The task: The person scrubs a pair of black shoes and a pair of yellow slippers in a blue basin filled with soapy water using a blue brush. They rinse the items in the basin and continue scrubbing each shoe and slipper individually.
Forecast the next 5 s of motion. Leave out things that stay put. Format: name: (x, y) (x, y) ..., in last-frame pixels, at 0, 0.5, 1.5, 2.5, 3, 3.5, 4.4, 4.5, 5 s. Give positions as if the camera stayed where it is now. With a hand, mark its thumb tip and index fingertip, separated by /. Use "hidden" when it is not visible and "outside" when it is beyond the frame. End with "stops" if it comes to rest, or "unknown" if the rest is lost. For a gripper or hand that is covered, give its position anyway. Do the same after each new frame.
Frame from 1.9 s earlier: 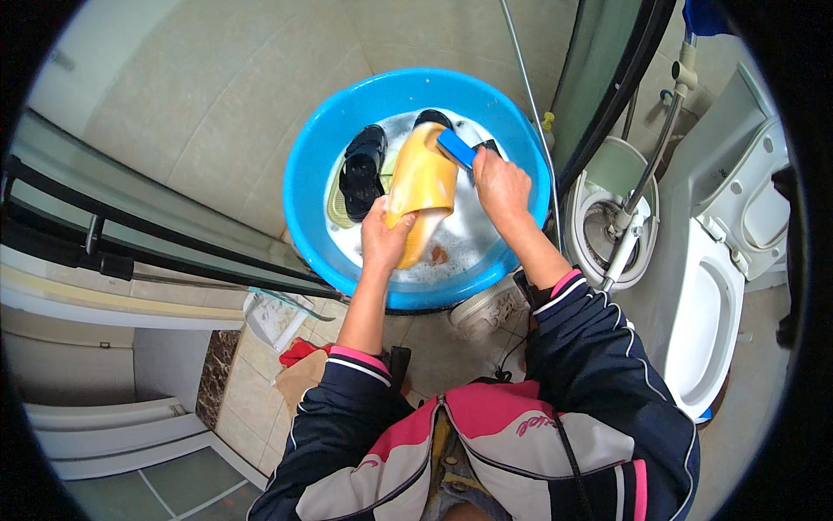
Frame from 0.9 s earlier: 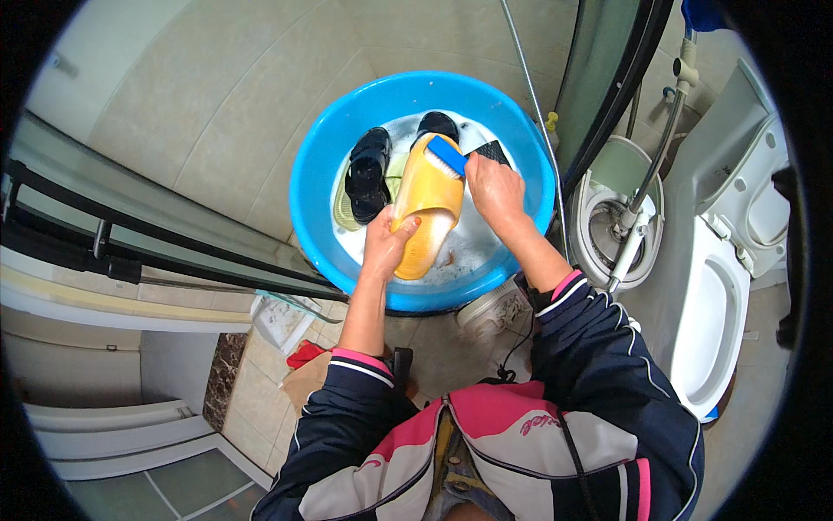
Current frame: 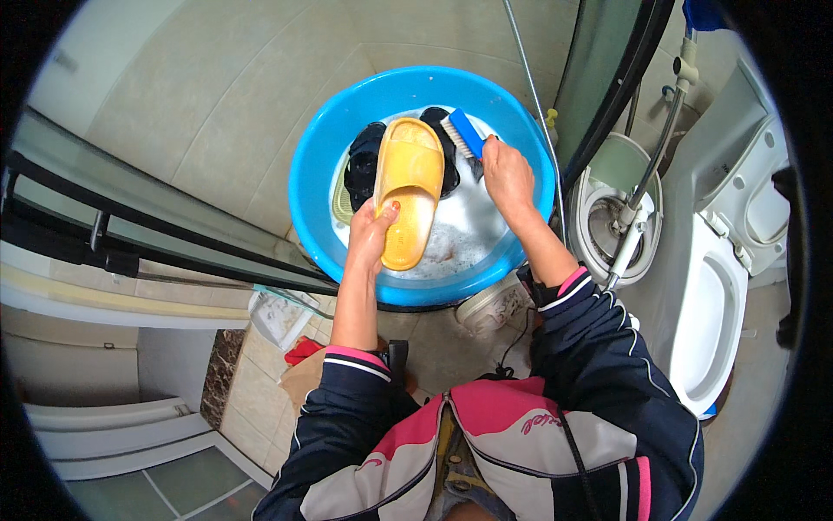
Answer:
yellow slipper: (409, 193) (406, 195) (393, 193) (387, 192) (389, 197) (399, 199) (402, 206) (388, 204) (388, 199)
blue scrub brush: (467, 135) (431, 166) (419, 181) (401, 201) (414, 188) (445, 156) (423, 182) (396, 216) (411, 194)
left hand: (400, 206)/(401, 195) (389, 204)/(397, 199) (384, 200)/(398, 202) (378, 204)/(395, 204) (377, 201)/(393, 203) (384, 201)/(400, 206) (392, 201)/(408, 207) (385, 201)/(401, 204) (382, 195)/(405, 194)
right hand: (484, 149)/(486, 165) (450, 172)/(455, 186) (447, 180)/(453, 187) (433, 196)/(440, 202) (440, 183)/(450, 195) (461, 169)/(466, 176) (439, 194)/(446, 200) (427, 214)/(435, 221) (434, 194)/(447, 208)

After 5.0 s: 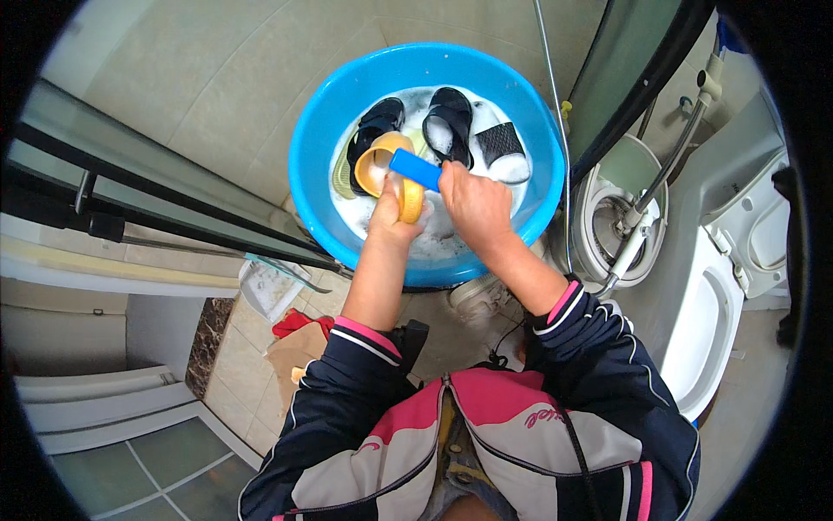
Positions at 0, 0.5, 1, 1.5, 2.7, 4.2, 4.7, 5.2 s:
blue scrub brush: (419, 171) (442, 156) (437, 161) (409, 198) (443, 185) (401, 210) (412, 205) (413, 196)
left hand: (386, 170)/(410, 171) (399, 168)/(411, 166) (385, 176)/(399, 170) (380, 174)/(395, 166) (343, 172)/(382, 144) (390, 167)/(421, 170) (374, 175)/(413, 162) (352, 171)/(389, 150)
right hand: (443, 173)/(455, 188) (463, 158)/(471, 174) (458, 168)/(469, 183) (433, 195)/(446, 209) (430, 202)/(449, 221) (438, 200)/(448, 211) (415, 227)/(436, 218) (418, 211)/(444, 210)

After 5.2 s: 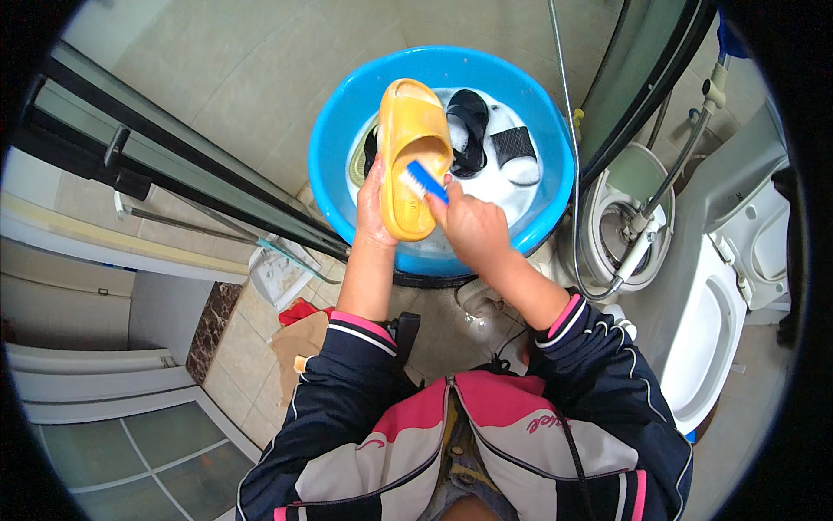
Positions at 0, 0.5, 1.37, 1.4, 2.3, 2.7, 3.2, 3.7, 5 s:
yellow slipper: (413, 156) (410, 155) (405, 161) (401, 162) (376, 157) (389, 159) (390, 164) (415, 169) (436, 186)
blue scrub brush: (428, 184) (443, 167) (437, 178) (434, 185) (411, 217) (409, 212) (417, 212) (444, 169) (448, 178)
left hand: (373, 156)/(408, 140) (385, 156)/(412, 144) (378, 162)/(402, 151) (374, 162)/(398, 150) (360, 158)/(386, 146) (369, 158)/(397, 146) (371, 162)/(403, 151) (397, 164)/(419, 155) (421, 175)/(443, 174)
right hand: (433, 198)/(457, 199) (437, 190)/(460, 197) (432, 200)/(455, 205) (427, 210)/(451, 213) (419, 229)/(442, 231) (414, 230)/(440, 234) (423, 222)/(446, 229) (447, 187)/(464, 177) (465, 211)/(465, 207)

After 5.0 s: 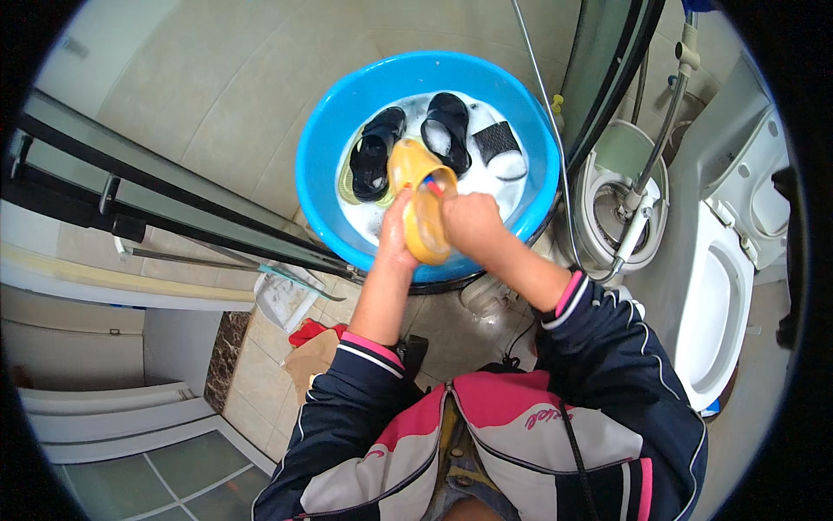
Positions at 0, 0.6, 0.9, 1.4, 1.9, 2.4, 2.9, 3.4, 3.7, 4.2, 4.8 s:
yellow slipper: (420, 193) (402, 188) (423, 189) (400, 187) (382, 186) (392, 190) (391, 189) (409, 185) (390, 185) (401, 187) (425, 188)
blue scrub brush: (431, 184) (418, 191) (441, 184) (423, 189) (407, 205) (409, 205) (416, 202) (433, 184) (418, 193) (424, 189) (428, 168)
left hand: (404, 185)/(426, 181) (397, 183)/(419, 181) (412, 184)/(429, 181) (394, 182)/(411, 177) (380, 179)/(399, 174) (388, 181)/(409, 177) (396, 183)/(405, 178) (394, 176)/(411, 170) (374, 173)/(395, 164) (389, 175)/(406, 170) (424, 183)/(425, 174)
right hand: (452, 214)/(452, 209) (445, 224)/(449, 218) (451, 211)/(453, 207) (448, 228)/(448, 226) (441, 244)/(441, 239) (440, 245)/(441, 238) (445, 241)/(444, 237) (449, 218)/(454, 222) (432, 209)/(433, 229) (436, 208)/(439, 224) (438, 186)/(447, 199)

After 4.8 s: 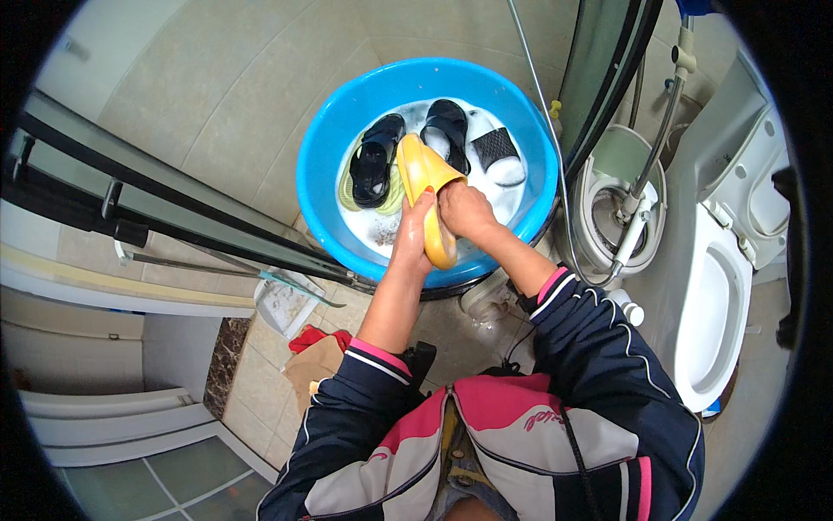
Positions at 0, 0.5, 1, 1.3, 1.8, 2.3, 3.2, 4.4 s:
yellow slipper: (427, 194) (378, 181) (431, 187) (445, 183) (420, 189) (408, 196) (417, 180) (417, 213)
blue scrub brush: (430, 174) (434, 153) (460, 128) (459, 127) (446, 144) (435, 161) (452, 141) (462, 130)
left hand: (426, 189)/(428, 180) (353, 182)/(387, 162) (397, 187)/(419, 176) (389, 181)/(405, 178) (367, 177)/(400, 170) (417, 189)/(391, 165) (426, 202)/(407, 170) (381, 179)/(396, 168)
right hand: (440, 192)/(448, 205) (457, 184)/(461, 197) (459, 170)/(464, 167) (462, 171)/(474, 161) (455, 181)/(459, 169) (451, 183)/(462, 183) (461, 151)/(474, 176) (469, 136)/(485, 159)

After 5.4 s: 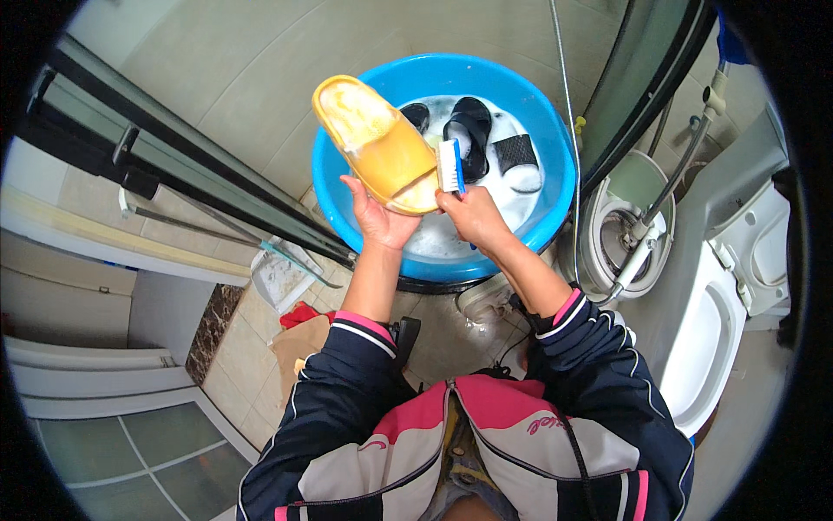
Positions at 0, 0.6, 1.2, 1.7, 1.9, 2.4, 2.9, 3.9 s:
yellow slipper: (381, 147) (388, 137) (387, 137) (382, 143) (403, 142) (442, 149) (455, 171) (453, 193)
blue scrub brush: (453, 171) (448, 187) (435, 201) (424, 210) (450, 204) (433, 191) (514, 136) (508, 131)
left hand: (341, 175)/(388, 142) (371, 166)/(388, 142) (388, 168)/(389, 148) (379, 166)/(386, 150) (414, 164)/(396, 145) (450, 202)/(391, 161) (464, 218)/(421, 163) (455, 219)/(433, 165)
right hand: (436, 192)/(442, 209) (459, 176)/(474, 194) (447, 194)/(452, 219) (437, 205)/(440, 222) (462, 205)/(471, 218) (470, 174)/(479, 187) (499, 140)/(507, 171) (513, 130)/(511, 159)

